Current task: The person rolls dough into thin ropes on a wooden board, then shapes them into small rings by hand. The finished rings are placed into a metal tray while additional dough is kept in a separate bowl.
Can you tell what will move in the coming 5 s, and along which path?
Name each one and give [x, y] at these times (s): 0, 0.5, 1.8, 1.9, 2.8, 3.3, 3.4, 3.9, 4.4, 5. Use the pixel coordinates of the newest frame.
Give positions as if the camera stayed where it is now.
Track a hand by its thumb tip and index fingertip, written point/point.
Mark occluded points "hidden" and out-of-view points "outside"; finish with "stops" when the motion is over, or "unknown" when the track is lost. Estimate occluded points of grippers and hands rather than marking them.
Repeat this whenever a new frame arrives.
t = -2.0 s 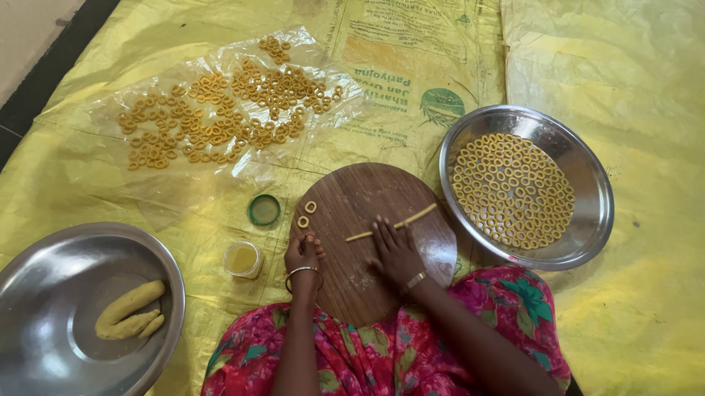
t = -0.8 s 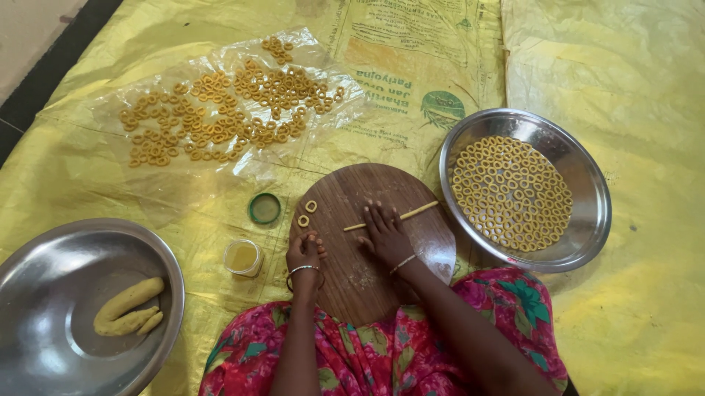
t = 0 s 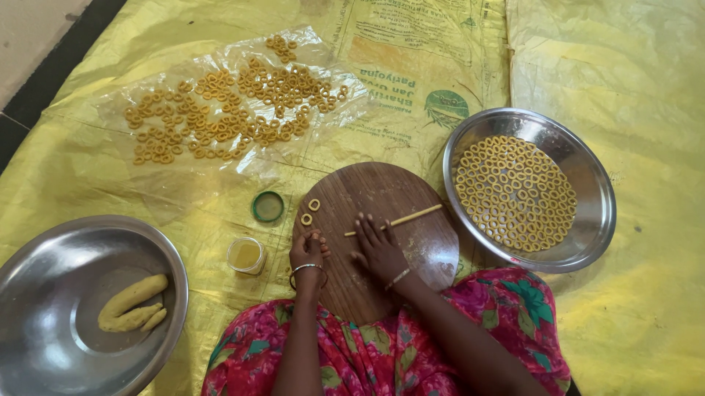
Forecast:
thin yellow dough rope: [394, 222] [396, 233] [396, 240] [399, 240] [394, 232] [394, 240] [393, 229] [397, 240] [386, 242] [366, 240]
left hand: [315, 233]/[320, 232] [316, 234]/[321, 232] [317, 235]/[322, 233] [317, 235]/[322, 233] [316, 235]/[322, 234] [317, 235]/[322, 233] [317, 236]/[321, 234] [352, 250]/[342, 231] [342, 247]/[341, 240] [311, 249]/[312, 238]
right hand: [353, 252]/[359, 221] [347, 260]/[350, 227] [372, 276]/[374, 242] [374, 274]/[379, 239] [376, 256]/[380, 225] [379, 273]/[384, 240] [376, 249]/[382, 218] [403, 250]/[411, 218] [425, 236]/[424, 231] [378, 259]/[370, 237]

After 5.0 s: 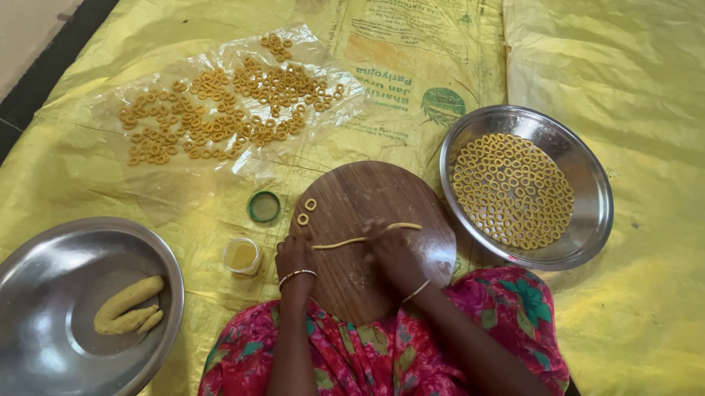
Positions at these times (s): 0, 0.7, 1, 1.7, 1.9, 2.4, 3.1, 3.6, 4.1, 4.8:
thin yellow dough rope: [363, 239] [366, 229] [374, 234] [374, 234] [368, 221] [371, 222] [373, 231] [375, 226] [376, 224] [383, 238]
left hand: [309, 248]/[310, 237] [318, 247]/[313, 236] [319, 242]/[317, 231] [321, 241]/[318, 232] [319, 242]/[317, 233] [320, 241]/[317, 234] [319, 237]/[318, 230] [319, 236]/[317, 230] [319, 235]/[315, 226] [318, 231]/[306, 214]
right hand: [375, 257]/[368, 236] [344, 252]/[355, 220] [352, 271]/[363, 236] [355, 264]/[368, 230] [354, 234]/[366, 202] [357, 232]/[369, 202] [369, 255]/[379, 223] [371, 247]/[382, 214] [371, 238]/[384, 208] [384, 271]/[395, 234]

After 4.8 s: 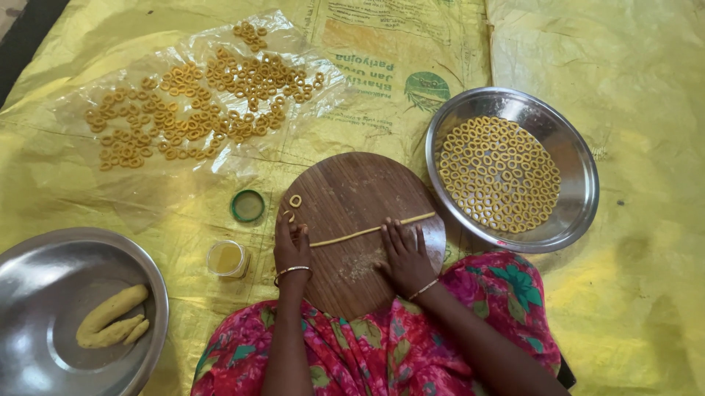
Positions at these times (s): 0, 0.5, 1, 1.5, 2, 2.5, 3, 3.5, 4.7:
thin yellow dough rope: [371, 230] [373, 227] [371, 220] [371, 226] [347, 232] [344, 235] [342, 233] [340, 231] [343, 227]
left hand: [305, 227]/[291, 211] [306, 226]/[290, 210] [306, 228]/[296, 213] [326, 243]/[322, 231] [297, 243]/[297, 235] [293, 247]/[293, 239] [285, 238]/[280, 232] [282, 233]/[276, 226] [285, 232]/[280, 225]
right hand: [374, 263]/[384, 226] [381, 261]/[388, 226] [376, 244]/[389, 210] [416, 220]/[414, 211] [395, 222]/[393, 216] [353, 248]/[354, 216] [351, 246]/[355, 214] [354, 249]/[361, 215] [354, 235]/[364, 202]

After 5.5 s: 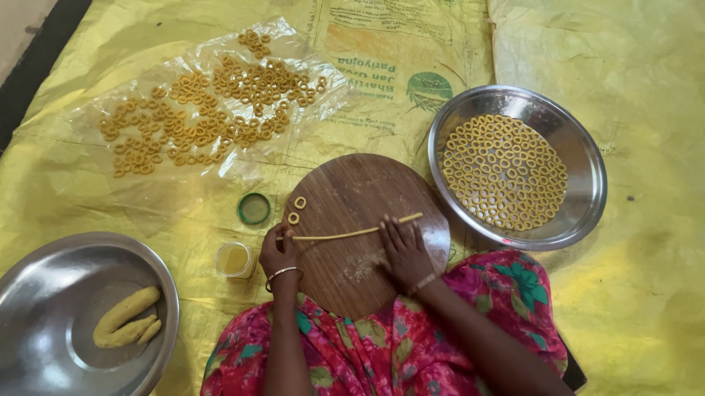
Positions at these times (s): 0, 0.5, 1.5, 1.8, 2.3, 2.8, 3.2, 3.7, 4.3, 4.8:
thin yellow dough rope: [355, 233] [357, 233] [357, 232] [355, 221] [354, 233] [327, 241] [324, 241] [327, 243] stops
left hand: [291, 231]/[285, 224] [292, 231]/[286, 224] [291, 230]/[288, 225] [291, 231]/[289, 227] [292, 233]/[288, 227] [250, 239]/[250, 233] [252, 237]/[250, 232] [253, 236]/[251, 230] stops
right hand: [377, 262]/[385, 226] [380, 262]/[388, 225] [386, 261]/[396, 227] [373, 219]/[388, 187] [412, 221]/[408, 213] [388, 229]/[382, 222] [363, 261]/[361, 229] [366, 268]/[372, 234] [363, 257]/[370, 223] [367, 258]/[376, 223]

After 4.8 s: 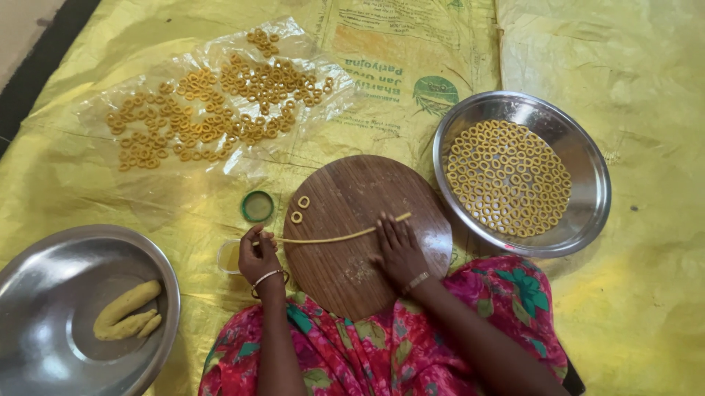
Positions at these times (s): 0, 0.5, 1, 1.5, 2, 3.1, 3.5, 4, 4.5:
thin yellow dough rope: [335, 240] [335, 238] [337, 239] [339, 237] [340, 236] [344, 237] [342, 230] stops
right hand: [371, 257]/[381, 222] [373, 257]/[382, 222] [378, 260]/[388, 224] [384, 261]/[393, 225] [387, 259]/[396, 224] [396, 257]/[407, 221] [387, 232]/[400, 198] [389, 226]/[404, 191] [393, 216]/[410, 184]

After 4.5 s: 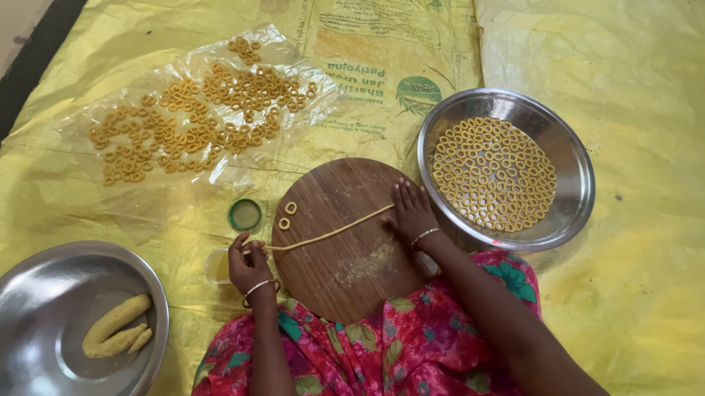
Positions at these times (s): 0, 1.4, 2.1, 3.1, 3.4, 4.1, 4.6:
thin yellow dough rope: [334, 232] [329, 235] [310, 251] [314, 251] [314, 244] [320, 247] [321, 247]
left hand: [256, 241]/[247, 233] [257, 241]/[246, 232] [233, 248]/[222, 241] [236, 246]/[225, 237] stops
right hand: [383, 218]/[398, 185] [406, 210]/[406, 205] [376, 251]/[374, 224] [383, 250]/[385, 219] [375, 232]/[378, 203] [389, 238]/[394, 207] [393, 231]/[397, 201]

